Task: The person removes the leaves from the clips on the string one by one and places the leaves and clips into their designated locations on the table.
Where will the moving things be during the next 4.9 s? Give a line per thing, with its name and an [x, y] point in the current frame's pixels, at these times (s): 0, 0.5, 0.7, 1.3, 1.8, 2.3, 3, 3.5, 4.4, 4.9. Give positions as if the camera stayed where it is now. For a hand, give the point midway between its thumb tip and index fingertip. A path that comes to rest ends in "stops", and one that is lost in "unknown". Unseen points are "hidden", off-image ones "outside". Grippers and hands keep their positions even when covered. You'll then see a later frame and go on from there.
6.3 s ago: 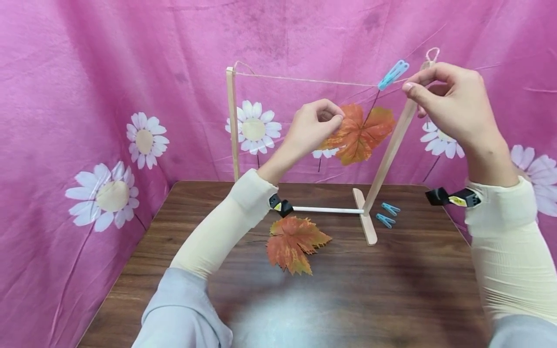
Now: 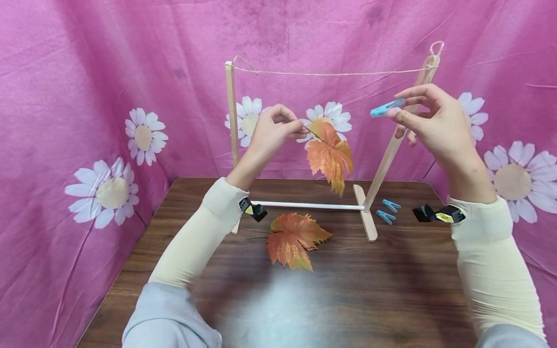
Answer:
orange autumn leaf: [330, 155] [325, 153] [322, 156] [313, 167] [308, 176] [307, 187] [300, 205] [300, 219] [299, 236] [297, 242]
light blue clothespin: [387, 108] [389, 122] [388, 130] [389, 148] [393, 158] [398, 170] [403, 188] [405, 201] [406, 212] [408, 218]
left hand: [305, 120] [289, 132] [285, 136] [274, 152] [269, 166] [267, 180] [262, 202] [263, 216] [265, 233] [266, 239]
right hand: [403, 102] [402, 117] [399, 125] [398, 146] [401, 160] [405, 173] [412, 192] [414, 204] [418, 215] [419, 222]

